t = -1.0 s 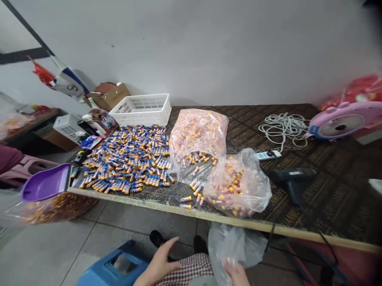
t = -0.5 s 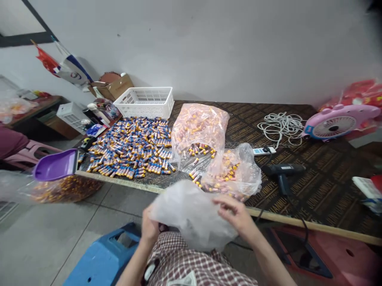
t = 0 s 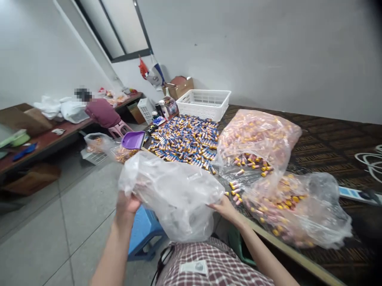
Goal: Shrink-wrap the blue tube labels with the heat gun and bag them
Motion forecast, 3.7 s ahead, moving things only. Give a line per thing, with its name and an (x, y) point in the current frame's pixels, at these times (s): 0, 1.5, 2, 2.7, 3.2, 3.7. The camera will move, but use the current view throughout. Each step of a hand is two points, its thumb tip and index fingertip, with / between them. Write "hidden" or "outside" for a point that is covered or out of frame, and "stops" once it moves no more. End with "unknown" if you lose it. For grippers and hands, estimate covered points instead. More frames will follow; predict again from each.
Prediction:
translucent white plastic bag: (174, 195) (141, 182) (134, 193) (137, 186) (127, 193) (140, 167)
right hand: (208, 204)/(208, 197) (156, 171)/(155, 172) (134, 202)/(139, 204) (147, 180)/(148, 163) (145, 187)/(151, 171) (130, 158)/(134, 169)

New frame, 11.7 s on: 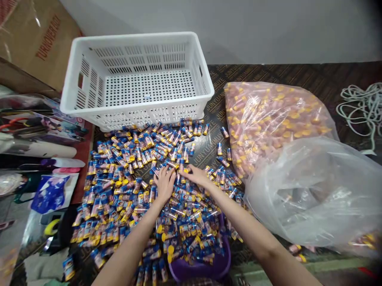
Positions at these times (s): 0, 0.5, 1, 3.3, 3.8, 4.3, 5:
translucent white plastic bag: (316, 191) (316, 191) (316, 191) (282, 185) (312, 191) stops
purple dustpan: (199, 253) (199, 253) (199, 262) hidden hidden outside outside
pile of blue-labelled tubes: (155, 195) (153, 198) (149, 198) (142, 200) stops
left hand: (173, 174)/(174, 169) (196, 198)/(197, 195) (216, 233)/(210, 222) (275, 166)/(263, 169) (296, 273)/(280, 256) outside (240, 283)/(239, 281)
right hand: (179, 173)/(186, 168) (186, 241)/(189, 220) (221, 271)/(223, 252) unknown

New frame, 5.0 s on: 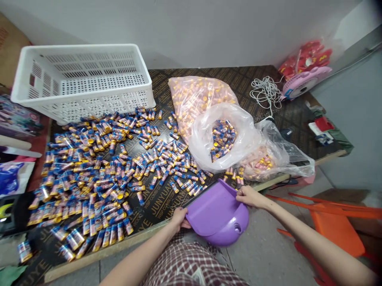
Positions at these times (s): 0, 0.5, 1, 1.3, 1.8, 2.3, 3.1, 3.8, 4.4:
purple dustpan: (217, 214) (218, 222) (179, 211) (168, 205) (169, 200) (169, 200) (169, 200) (168, 201) (182, 189)
pile of blue-labelled tubes: (101, 175) (101, 175) (101, 175) (101, 175) (101, 175) (107, 163) (104, 166) (90, 177) (90, 177)
left hand: (188, 211)/(189, 211) (185, 214)/(187, 215) (154, 192)/(155, 197) (142, 189)/(141, 192) (130, 158)/(128, 164) (129, 116)/(120, 116) (155, 156)/(155, 152) (171, 182)/(170, 176) (207, 184)/(205, 167)
right hand: (238, 199)/(244, 202) (238, 205)/(245, 212) (200, 212)/(201, 221) (188, 203)/(188, 211) (171, 141)/(173, 144) (164, 116)/(168, 115) (160, 164)/(164, 164) (186, 202)/(186, 195) (213, 196)/(209, 181)

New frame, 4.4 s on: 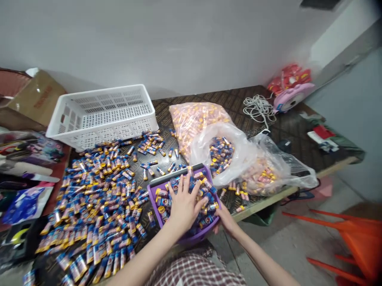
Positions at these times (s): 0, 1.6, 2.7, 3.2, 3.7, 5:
purple dustpan: (185, 207) hidden hidden hidden hidden (176, 220)
pile of blue-labelled tubes: (95, 203) (95, 203) (95, 203) (95, 203) (95, 203) (101, 185)
left hand: (204, 199)/(201, 182) (197, 143)/(187, 138) unknown

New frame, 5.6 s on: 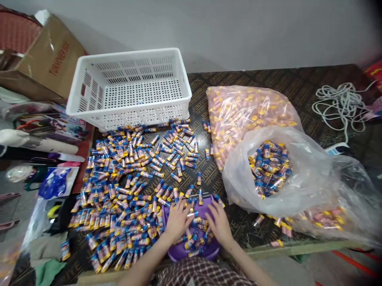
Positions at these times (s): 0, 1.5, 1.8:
pile of blue-labelled tubes: (125, 195) (120, 186) (123, 163)
left hand: (192, 216)/(192, 206) (182, 204)/(184, 203) (166, 138)/(160, 131)

